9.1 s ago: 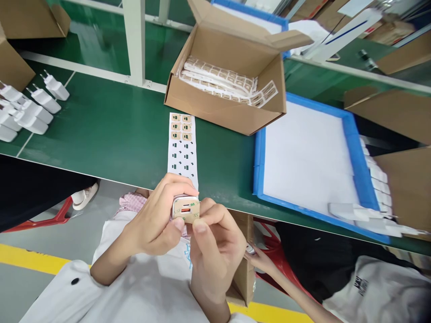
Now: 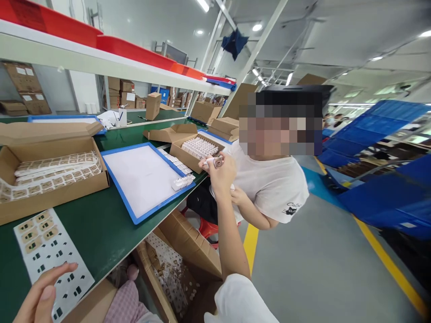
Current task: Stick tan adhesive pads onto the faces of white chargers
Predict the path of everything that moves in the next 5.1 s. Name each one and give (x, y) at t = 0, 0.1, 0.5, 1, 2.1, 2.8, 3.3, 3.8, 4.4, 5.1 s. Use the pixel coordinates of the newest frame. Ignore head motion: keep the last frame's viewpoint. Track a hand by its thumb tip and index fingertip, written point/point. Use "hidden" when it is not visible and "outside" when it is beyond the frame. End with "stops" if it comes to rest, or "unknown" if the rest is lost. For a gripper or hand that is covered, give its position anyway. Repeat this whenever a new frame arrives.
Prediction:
white USB charger: (216, 162) (209, 167) outside outside outside outside outside outside outside (60, 310)
tan adhesive pad: (219, 162) (211, 167) outside outside outside outside outside outside outside (62, 302)
right hand: (208, 162)/(216, 153) (196, 169)/(207, 156) outside/(51, 316) outside outside outside outside outside outside outside/(60, 302)

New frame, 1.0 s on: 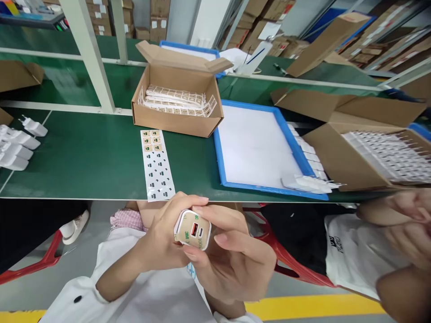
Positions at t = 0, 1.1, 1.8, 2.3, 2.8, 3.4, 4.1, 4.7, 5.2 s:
white USB charger: (192, 230) (187, 218) (180, 222) (182, 225) (179, 224) (180, 226) (185, 196) (243, 209) (245, 223)
tan adhesive pad: (194, 231) (189, 217) (181, 222) (184, 225) (180, 224) (182, 226) (187, 193) (247, 209) (252, 222)
left hand: (208, 238)/(205, 200) (199, 228)/(196, 192) (198, 234)/(186, 189) (197, 235)/(190, 192) (192, 230)/(189, 193) (202, 243)/(189, 194) (203, 203)/(188, 175) (240, 213)/(245, 200) (249, 230)/(252, 214)
right hand: (191, 241)/(210, 237) (181, 222)/(208, 222) (177, 234)/(206, 216) (184, 237)/(204, 240) (182, 236)/(197, 239) (181, 239)/(192, 227) (195, 218)/(197, 193) (252, 230)/(268, 220) (257, 228)/(254, 235)

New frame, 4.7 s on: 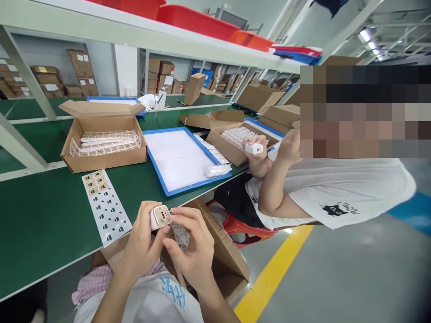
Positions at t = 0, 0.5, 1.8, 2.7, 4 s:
white USB charger: (160, 217) (162, 227) (148, 237) (142, 238) (144, 240)
tan adhesive pad: (162, 215) (166, 225) (155, 234) (149, 235) (163, 231)
left hand: (164, 221)/(163, 208) (169, 231)/(169, 217) (157, 246)/(158, 223) (151, 245)/(152, 228) (154, 256)/(154, 228)
right hand: (165, 231)/(168, 219) (165, 228)/(164, 234) (154, 243)/(163, 255) (152, 236)/(163, 241) (170, 221)/(180, 235)

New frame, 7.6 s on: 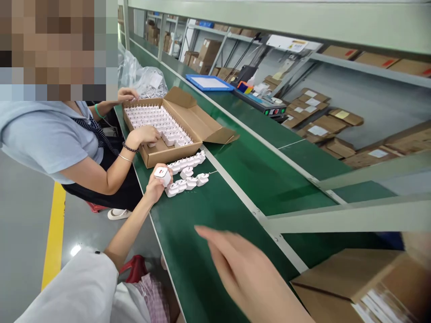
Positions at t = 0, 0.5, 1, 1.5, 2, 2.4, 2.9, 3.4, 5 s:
white USB charger: (162, 175) (158, 176) (158, 176) (157, 174) (153, 176) (154, 177) (153, 176) (151, 176) (136, 180)
white USB charger: (176, 188) (176, 188) (176, 188) (176, 188) (174, 192) (176, 188) (162, 186) (160, 186) hidden
left hand: (165, 181)/(166, 170) (156, 182)/(162, 172) (156, 182)/(162, 172) (154, 180)/(161, 171) (152, 181)/(158, 173) (153, 179)/(158, 175) (147, 163)/(157, 164) (146, 163)/(156, 163) (129, 173)/(141, 174)
right hand: (201, 238)/(186, 224) (184, 194)/(169, 182) (181, 193)/(163, 178) (183, 189)/(171, 175) (171, 194)/(171, 190) (164, 192)/(171, 183) (152, 189)/(159, 179) (149, 190)/(155, 180) (166, 193)/(159, 184)

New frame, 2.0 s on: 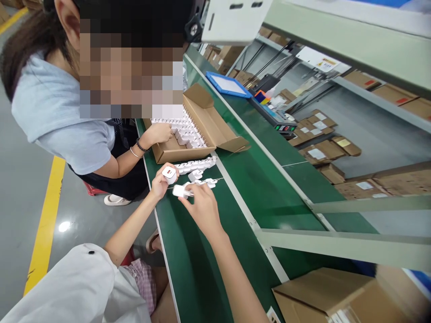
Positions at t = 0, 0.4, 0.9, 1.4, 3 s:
white USB charger: (169, 174) (170, 176) (166, 174) (164, 173) (154, 176)
white USB charger: (181, 191) (185, 188) (172, 184) (170, 184) hidden
left hand: (167, 179)/(174, 172) (169, 178)/(174, 174) (164, 160)/(172, 162) (163, 159)/(172, 161) (148, 168)/(159, 171)
right hand: (182, 195)/(183, 190) (178, 192)/(185, 184) (167, 187)/(174, 179) (164, 188)/(171, 179) (178, 193)/(171, 182)

